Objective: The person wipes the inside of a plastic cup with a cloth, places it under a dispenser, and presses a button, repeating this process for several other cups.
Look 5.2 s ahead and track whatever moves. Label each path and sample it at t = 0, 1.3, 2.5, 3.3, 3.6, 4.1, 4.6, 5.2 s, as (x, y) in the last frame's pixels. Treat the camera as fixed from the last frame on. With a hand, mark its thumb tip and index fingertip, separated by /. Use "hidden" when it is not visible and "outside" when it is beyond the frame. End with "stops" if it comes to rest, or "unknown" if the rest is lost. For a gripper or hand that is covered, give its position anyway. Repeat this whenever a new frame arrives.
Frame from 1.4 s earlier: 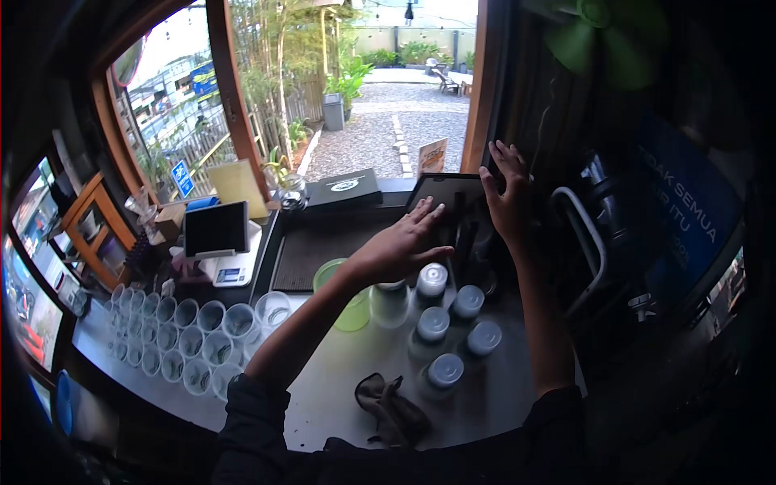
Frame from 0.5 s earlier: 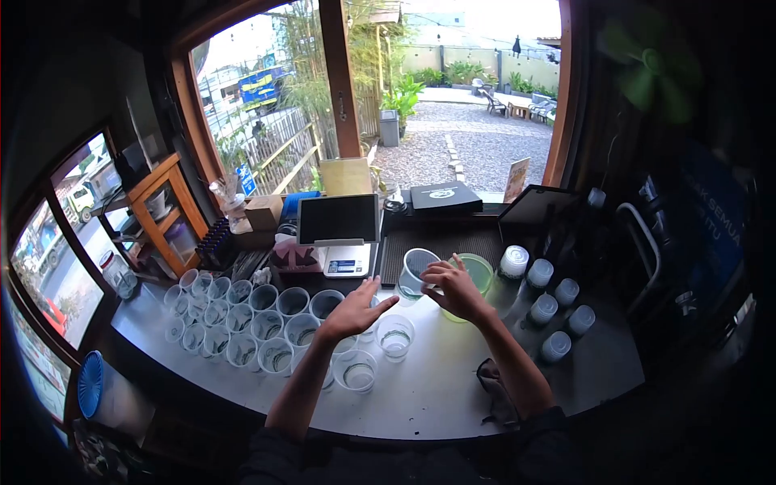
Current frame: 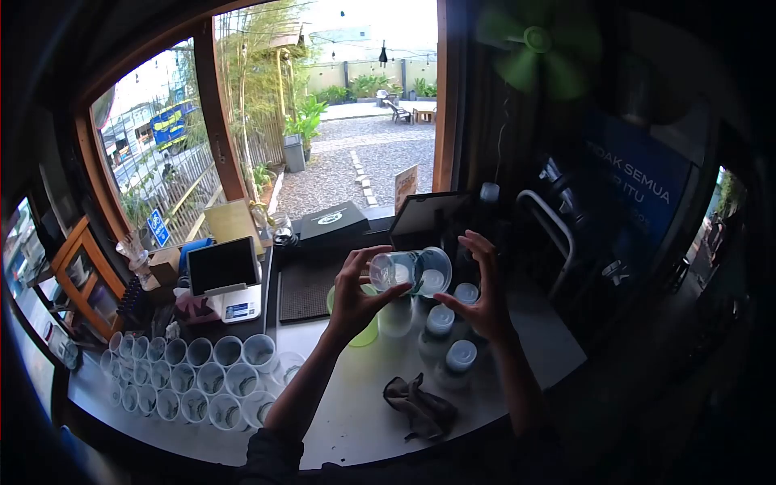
clear plastic cup with green logo: (410, 272) (493, 182) (489, 193) (489, 193) (489, 193) (489, 193) (489, 193) hidden
clear plastic cup with green logo: (289, 370) (289, 370) (289, 370) (295, 373) (325, 358) (425, 315) (530, 229) (489, 181)
left hand: (409, 289)/(390, 248) (500, 214)/(490, 202) (399, 249)/(395, 241) (282, 386)/(273, 350) (309, 410)/(295, 342) (436, 332)/(417, 288) (490, 224)/(476, 204) (495, 213)/(489, 201)
right hand: (435, 299)/(463, 238) (487, 189)/(497, 170) (422, 227)/(420, 198) (305, 385)/(302, 381) (349, 354)/(340, 354) (434, 344)/(454, 292) (524, 246)/(555, 213) (484, 196)/(496, 170)

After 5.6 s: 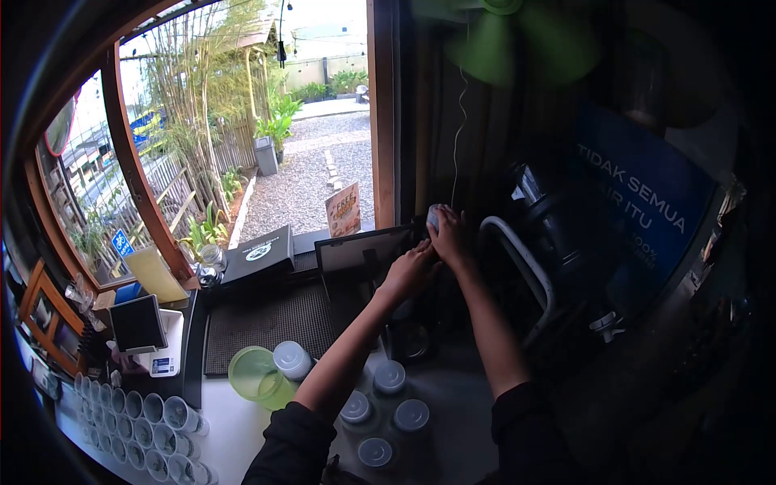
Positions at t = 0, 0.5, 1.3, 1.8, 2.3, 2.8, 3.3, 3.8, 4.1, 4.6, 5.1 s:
clear plastic cup with green logo: (183, 416) (183, 416) (181, 415) (210, 424) (288, 433) (444, 350) (468, 225) (447, 195) (441, 211) (436, 217) (433, 223)
left hand: (439, 265)/(437, 243) (380, 310)/(370, 267) (155, 434)/(154, 416) (195, 472)/(157, 406) (293, 449)/(271, 405) (397, 323)/(392, 275) (459, 269)/(425, 234) (456, 274)/(424, 236) (455, 274)/(423, 235) (457, 271)/(424, 240) (216, 418)/(205, 372)
right hand: (430, 223)/(436, 207) (396, 230)/(404, 194) (191, 436)/(184, 426) (222, 425)/(222, 423) (316, 454)/(344, 414) (434, 377)/(494, 312) (476, 224)/(506, 213) (434, 209)/(464, 178) (431, 213)/(456, 182) (431, 227)/(437, 192) (250, 339)/(244, 299)

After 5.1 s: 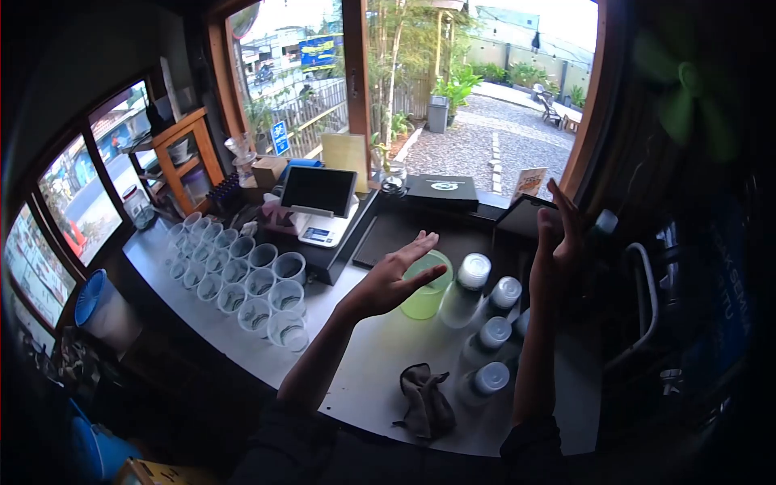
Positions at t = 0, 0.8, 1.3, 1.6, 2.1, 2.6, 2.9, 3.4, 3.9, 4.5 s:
clear plastic cup with green logo: (178, 234) (178, 234) (178, 234) (176, 234) (175, 228) (160, 205) (178, 211) (278, 262) (376, 280) (594, 282)
left hand: (441, 273)/(433, 238) (160, 272)/(169, 264) (139, 285)/(147, 284) (155, 251)/(156, 243) (167, 242)/(168, 229) (144, 205)/(159, 207) (154, 211)/(174, 208) (243, 246)/(281, 259) (337, 250)/(365, 254) (592, 292)/(608, 244)
right hand: (543, 212)/(553, 187) (177, 273)/(178, 259) (160, 246)/(162, 245) (166, 232)/(170, 230) (163, 228)/(168, 225) (143, 204)/(148, 179) (156, 216)/(165, 184) (228, 279)/(246, 225) (334, 302)/(375, 262) (573, 303)/(623, 271)

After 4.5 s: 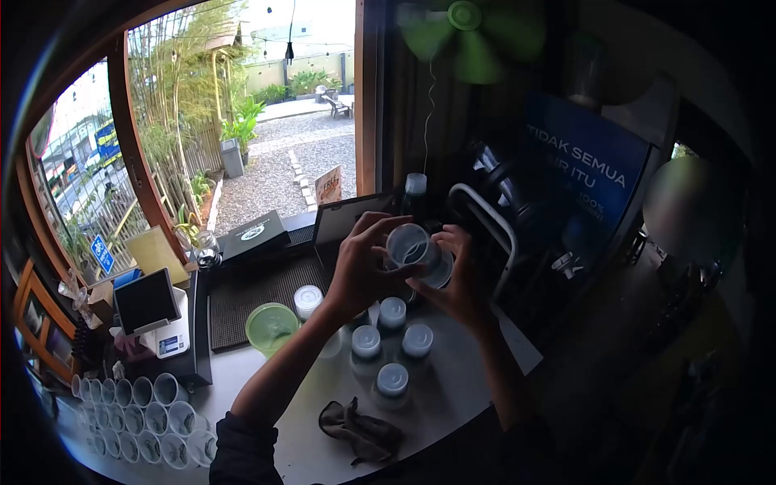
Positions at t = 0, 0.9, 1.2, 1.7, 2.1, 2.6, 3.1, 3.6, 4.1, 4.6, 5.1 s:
clear plastic cup with green logo: (418, 255) (424, 170) (417, 179) (415, 183) stops
clear plastic cup with green logo: (78, 387) (78, 387) (78, 387) (78, 387) (78, 387) (78, 387) (78, 387) (78, 387) (77, 388) (59, 378) (54, 375)
left hand: (419, 267)/(410, 217) (414, 208)/(408, 189) (413, 211)/(405, 185) (411, 216)/(414, 194) (404, 224)/(400, 204) (217, 446)/(207, 422) unknown
right hand: (409, 285)/(443, 228) (417, 172)/(436, 149) (414, 173)/(423, 162) (417, 178)/(418, 177) (404, 238)/(407, 215) (273, 430)/(252, 396) unknown

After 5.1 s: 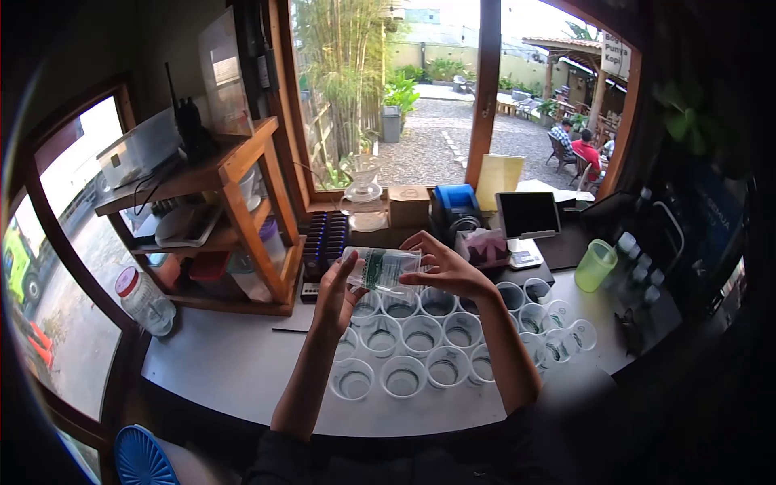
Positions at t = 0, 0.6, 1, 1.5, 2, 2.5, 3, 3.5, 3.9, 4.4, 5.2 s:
clear plastic cup with green logo: (383, 270) (609, 284) (631, 270) (669, 245) (685, 221) (662, 187) (650, 194) stops
left hand: (348, 255)/(359, 252) (602, 268)/(590, 259) (632, 256)/(620, 244) (675, 232)/(668, 221) (665, 221)/(656, 209) (658, 227)/(643, 202) (660, 227)/(644, 203) (659, 226)/(644, 204) (669, 235)/(662, 208) (674, 273)/(666, 251) (537, 411)/(510, 400)
right hand: (402, 282)/(404, 252) (619, 308)/(634, 276) (637, 289)/(649, 262) (668, 254)/(678, 234) (687, 224)/(692, 217) (662, 188)/(673, 179) (652, 190)/(656, 181) (648, 196)/(647, 186) (675, 214)/(673, 207) (673, 263)/(668, 257) (544, 365)/(532, 361)

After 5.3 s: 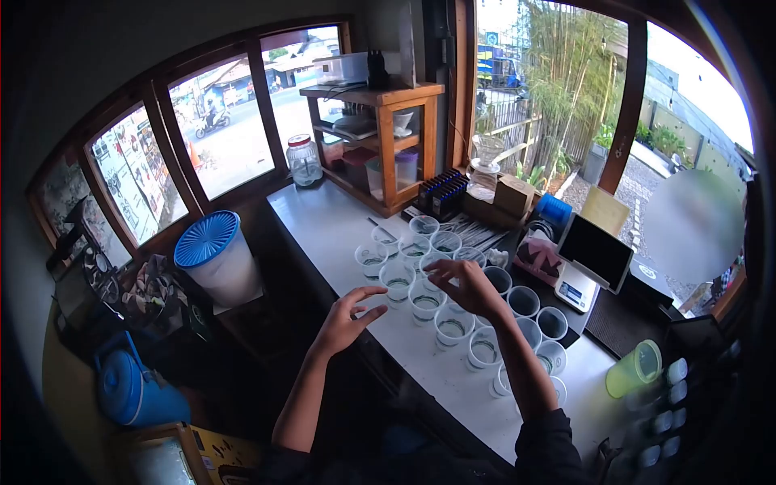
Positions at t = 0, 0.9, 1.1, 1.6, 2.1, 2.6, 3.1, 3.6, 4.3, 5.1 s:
clear plastic cup with green logo: (424, 230) (386, 230) (386, 214) (409, 230) (544, 290) (688, 409) hidden hidden hidden hidden
left hand: (386, 310)/(386, 291) (370, 250)/(367, 235) (368, 247)/(362, 233) (383, 226)/(408, 231) (529, 299)/(513, 267) (656, 429)/(688, 365) unknown
right hand: (433, 279)/(429, 270) (390, 225)/(383, 225) (396, 203)/(395, 202) (432, 232)/(427, 218) (556, 314)/(558, 289) (671, 411)/(711, 373) unknown

